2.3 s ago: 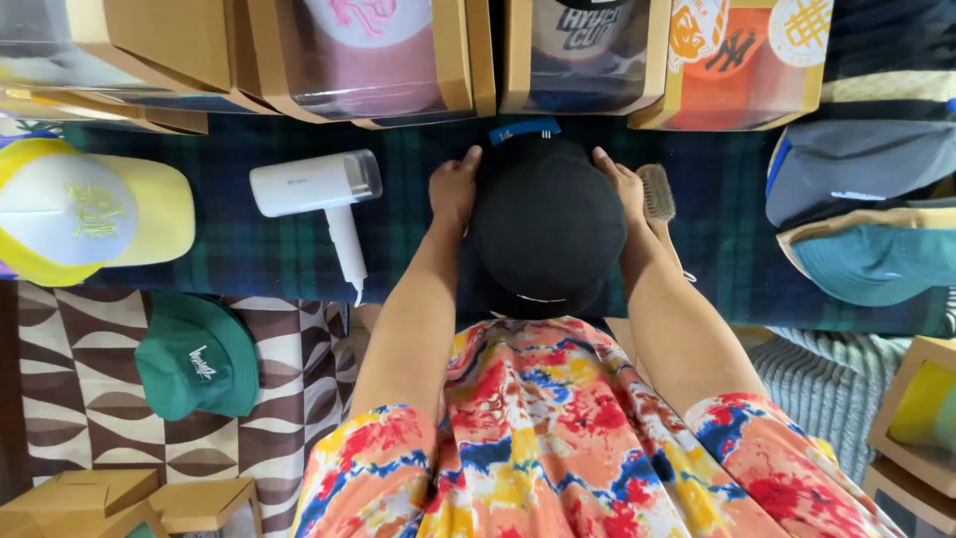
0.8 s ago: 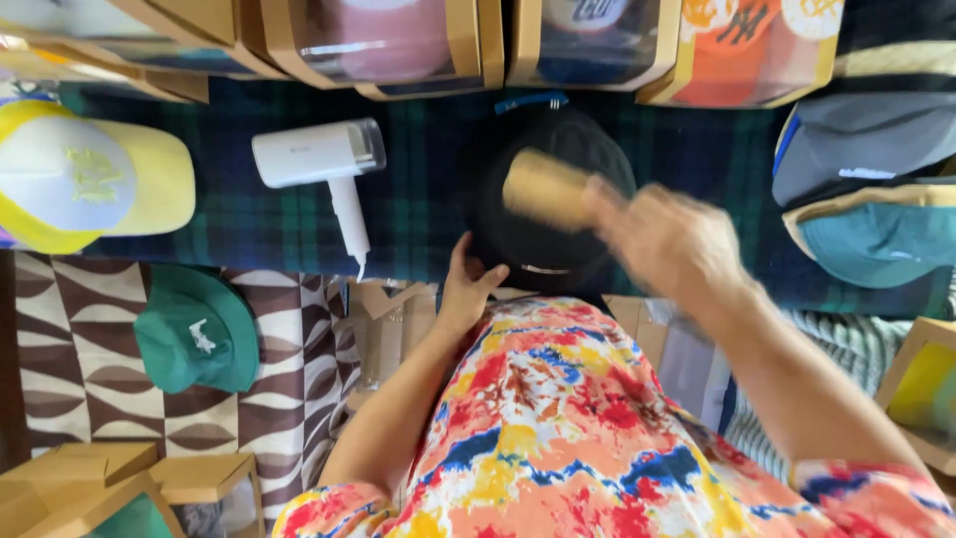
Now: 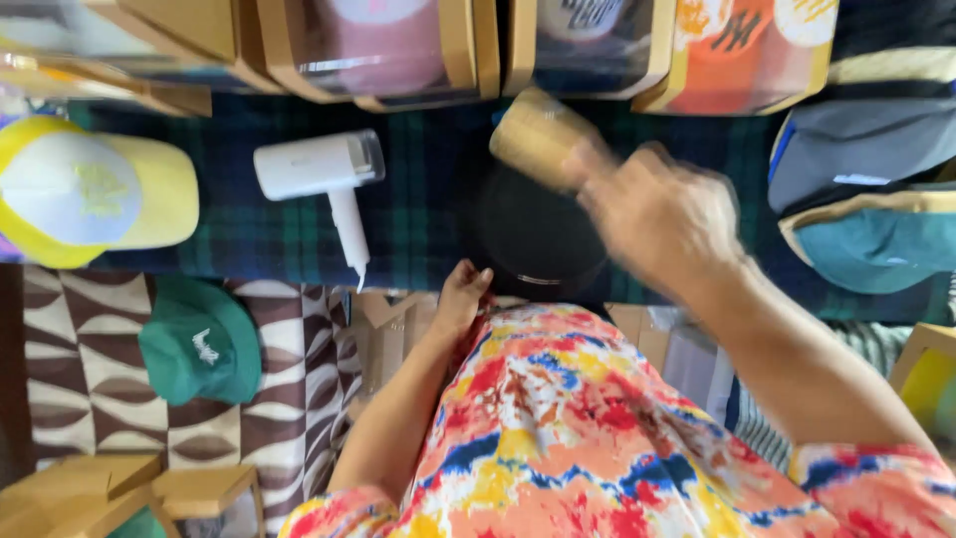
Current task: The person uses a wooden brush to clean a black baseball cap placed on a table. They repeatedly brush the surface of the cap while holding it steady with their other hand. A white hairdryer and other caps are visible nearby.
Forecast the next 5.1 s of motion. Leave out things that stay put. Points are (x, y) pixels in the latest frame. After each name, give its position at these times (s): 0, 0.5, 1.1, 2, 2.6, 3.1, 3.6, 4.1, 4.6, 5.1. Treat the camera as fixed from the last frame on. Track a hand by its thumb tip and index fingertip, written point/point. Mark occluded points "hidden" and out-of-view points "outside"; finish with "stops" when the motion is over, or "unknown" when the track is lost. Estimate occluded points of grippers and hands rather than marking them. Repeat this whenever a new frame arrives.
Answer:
wooden bristle brush: (556, 149) (656, 180) (656, 185) (599, 131) (591, 240) (626, 227) (646, 148) (642, 174) (669, 176) (575, 172)
left hand: (489, 273)/(487, 274) (489, 275)/(487, 274) (488, 275)/(486, 275) (470, 281)/(473, 281) (481, 266)/(477, 269) (479, 271)/(477, 273) (465, 220)/(468, 218) (476, 244)/(475, 245) (512, 286)/(514, 284) (491, 290)/(486, 299)
right hand: (585, 190)/(597, 192) (675, 228)/(674, 210) (632, 254)/(631, 255) (631, 181)/(622, 132) (618, 267)/(635, 263) (643, 263)/(664, 274) (647, 178)/(620, 191) (655, 200)/(641, 222) (676, 217)/(695, 225) (611, 201)/(614, 175)

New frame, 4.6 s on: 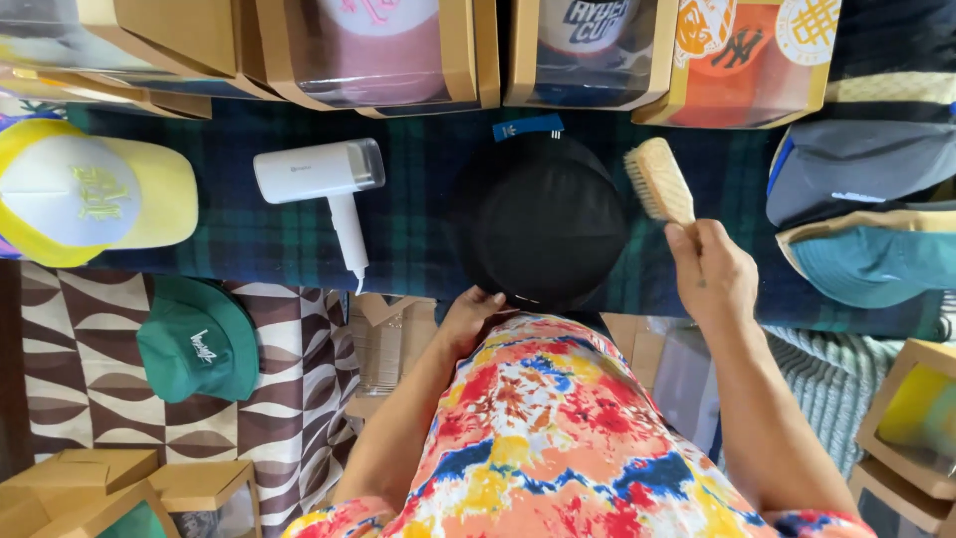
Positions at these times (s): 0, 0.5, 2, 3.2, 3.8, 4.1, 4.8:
wooden bristle brush: (665, 193) (570, 195) (630, 190) (635, 225) (606, 188) (620, 246) (653, 137)
black hat: (544, 221) (539, 223) (554, 200) (552, 205) (549, 202) (549, 202) (542, 206)
left hand: (508, 295)/(510, 292) (487, 299)/(482, 307) (597, 277)/(614, 246) (595, 276)/(613, 245) (593, 276)/(610, 243) (596, 279)/(614, 246) (603, 267)/(611, 236)
right hand: (671, 232)/(689, 241) (606, 220)/(609, 193) (643, 205)/(643, 228) (647, 252)/(642, 271) (619, 197)/(629, 224) (627, 264)/(616, 285) (663, 170)/(652, 184)

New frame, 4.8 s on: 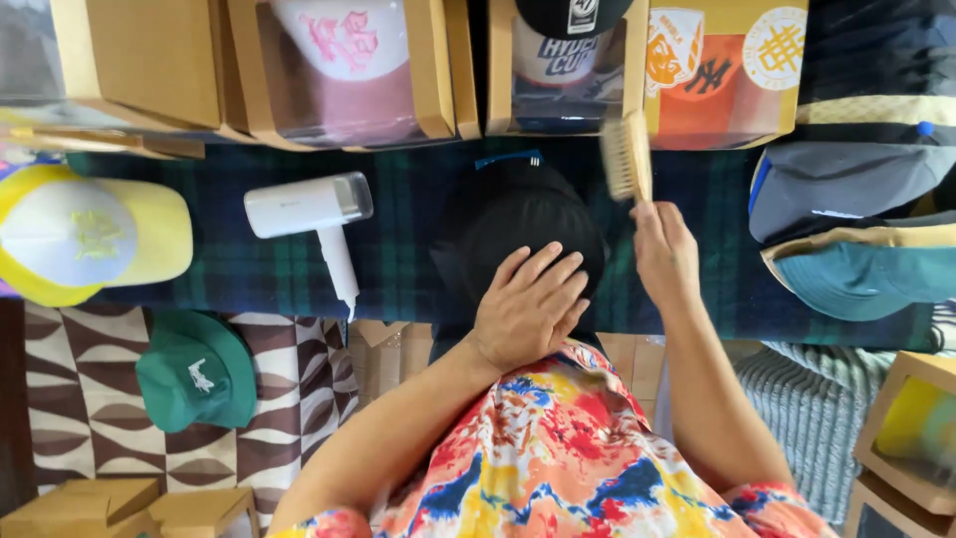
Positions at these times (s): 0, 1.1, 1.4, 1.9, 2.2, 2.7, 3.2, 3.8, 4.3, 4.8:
wooden bristle brush: (632, 170) (536, 175) (464, 193) (461, 256) (446, 252) (440, 249) (431, 256) (444, 212) (484, 181) (467, 201)
left hand: (586, 303)/(591, 273) (511, 169)/(507, 188) (447, 207)/(440, 216) (444, 275)/(455, 283) (430, 279)/(447, 280) (428, 263)/(423, 276) (423, 283)/(429, 279) (425, 232)/(428, 219) (456, 207)/(461, 183) (445, 207)/(445, 214)
right hand: (643, 202)/(634, 215) (505, 294)/(511, 272) (504, 294)/(512, 272) (506, 291)/(515, 263) (494, 292)/(512, 237) (494, 291)/(512, 238) (495, 291)/(514, 237) (495, 292)/(516, 240) (501, 294)/(519, 254) (502, 292)/(519, 251)

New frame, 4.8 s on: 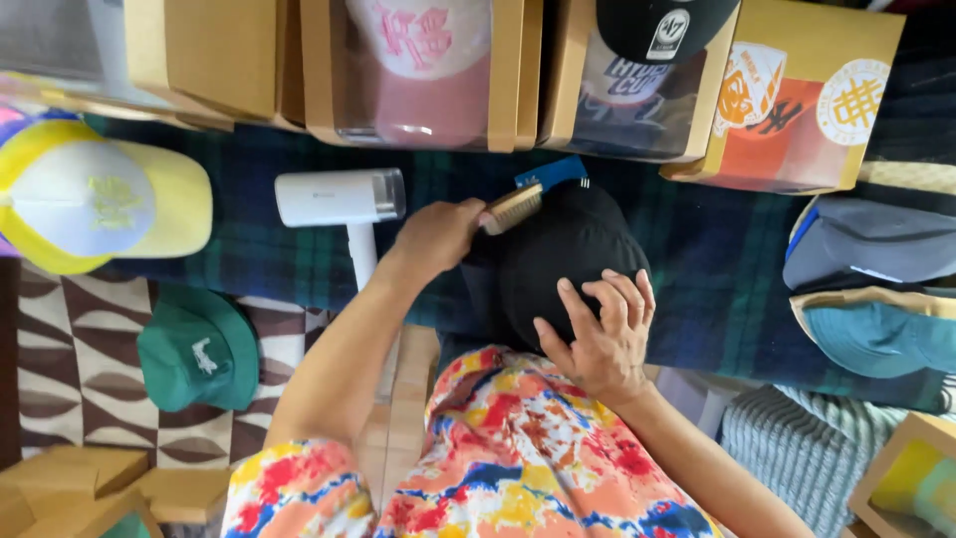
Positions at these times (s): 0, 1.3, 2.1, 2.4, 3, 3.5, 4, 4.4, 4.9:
wooden bristle brush: (505, 212) (488, 277) (475, 306) (476, 296) (477, 285) (533, 232) (493, 223) (466, 260) (551, 252)
black hat: (562, 265) (561, 285) (552, 293) (551, 291) (571, 286) (576, 279) (574, 266) stops
left hand: (481, 216)/(478, 222) (482, 317)/(469, 280) (468, 331)/(460, 310) (474, 331)/(460, 301) (469, 318)/(466, 290) (497, 267)/(507, 231) (455, 256)/(466, 233) (435, 283)/(445, 264) (586, 316)/(567, 301)
right hand: (538, 319)/(563, 280) (551, 269)/(576, 239) (551, 269)/(570, 229) (553, 265)/(571, 226) (551, 364)/(554, 360) (551, 370)/(560, 364) (548, 362)/(550, 357) (550, 362)/(553, 359) (592, 326)/(592, 270)

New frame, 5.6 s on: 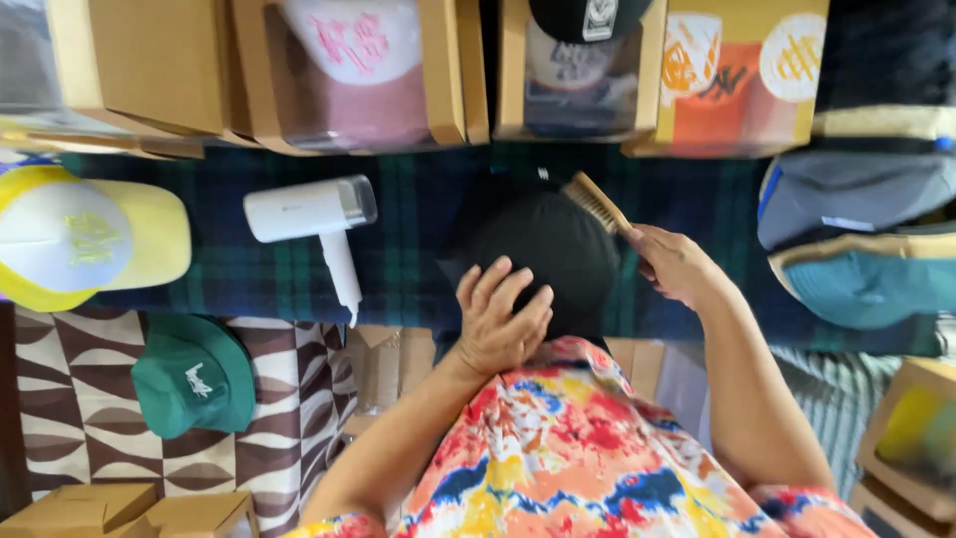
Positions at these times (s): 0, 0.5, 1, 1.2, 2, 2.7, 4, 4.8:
wooden bristle brush: (605, 209) (626, 258) (536, 276) (612, 244) (614, 310) (485, 340) (517, 357) (630, 335)
left hand: (548, 316)/(552, 294) (469, 308)/(445, 285) (480, 317)/(478, 312) (483, 311)/(480, 308) (478, 310)/(479, 305) (428, 290)/(456, 298) (475, 308)/(474, 312) (471, 309)/(471, 313)
right hand: (634, 232)/(620, 236) (635, 307)/(641, 300) (562, 305)/(580, 304) (631, 291)/(649, 303) (613, 344)/(585, 358) (514, 371)/(525, 368) (552, 380)/(554, 370) (649, 375)/(670, 382)

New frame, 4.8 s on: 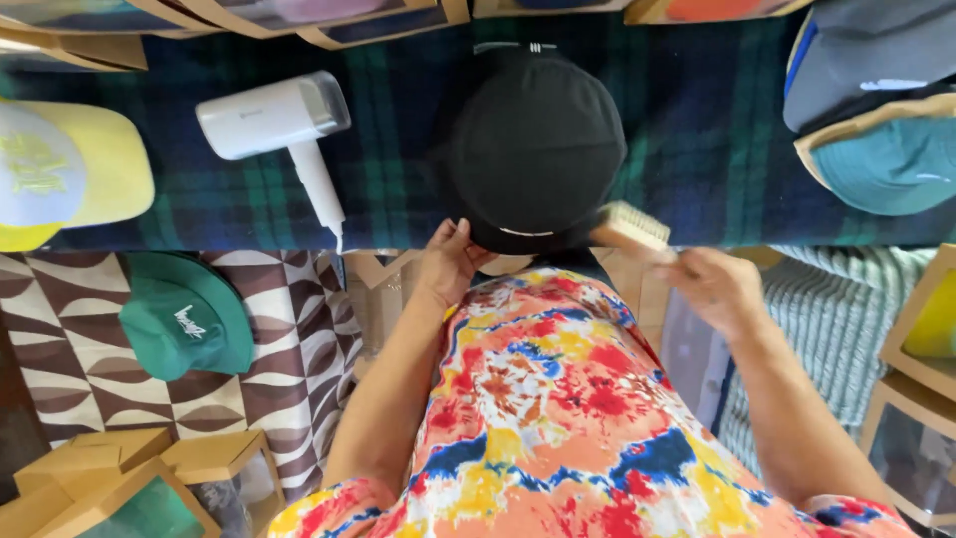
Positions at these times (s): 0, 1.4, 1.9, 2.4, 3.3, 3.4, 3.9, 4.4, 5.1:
wooden bristle brush: (639, 236) (640, 162) (649, 156) (641, 64) (564, 2) (549, 26) (534, 124) (515, 178) (552, 241)
black hat: (533, 149) (535, 125) (535, 131) (538, 125) (533, 132) (531, 139) (536, 147) stops
left hand: (465, 223)/(466, 227) (554, 222)/(552, 211) (558, 217)/(560, 199) (580, 211)/(580, 198) (594, 219)/(596, 210) (590, 227)/(593, 215) (456, 203)/(451, 194) (491, 237)/(484, 239) (487, 236)/(488, 230)
right hand: (662, 277)/(684, 282) (644, 203)/(616, 213) (654, 196)/(627, 225) (672, 103)/(669, 105) (601, 32)/(622, 16) (594, 59)/(605, 51) (587, 134)/(593, 137) (561, 189)/(584, 190) (623, 218)/(622, 218)

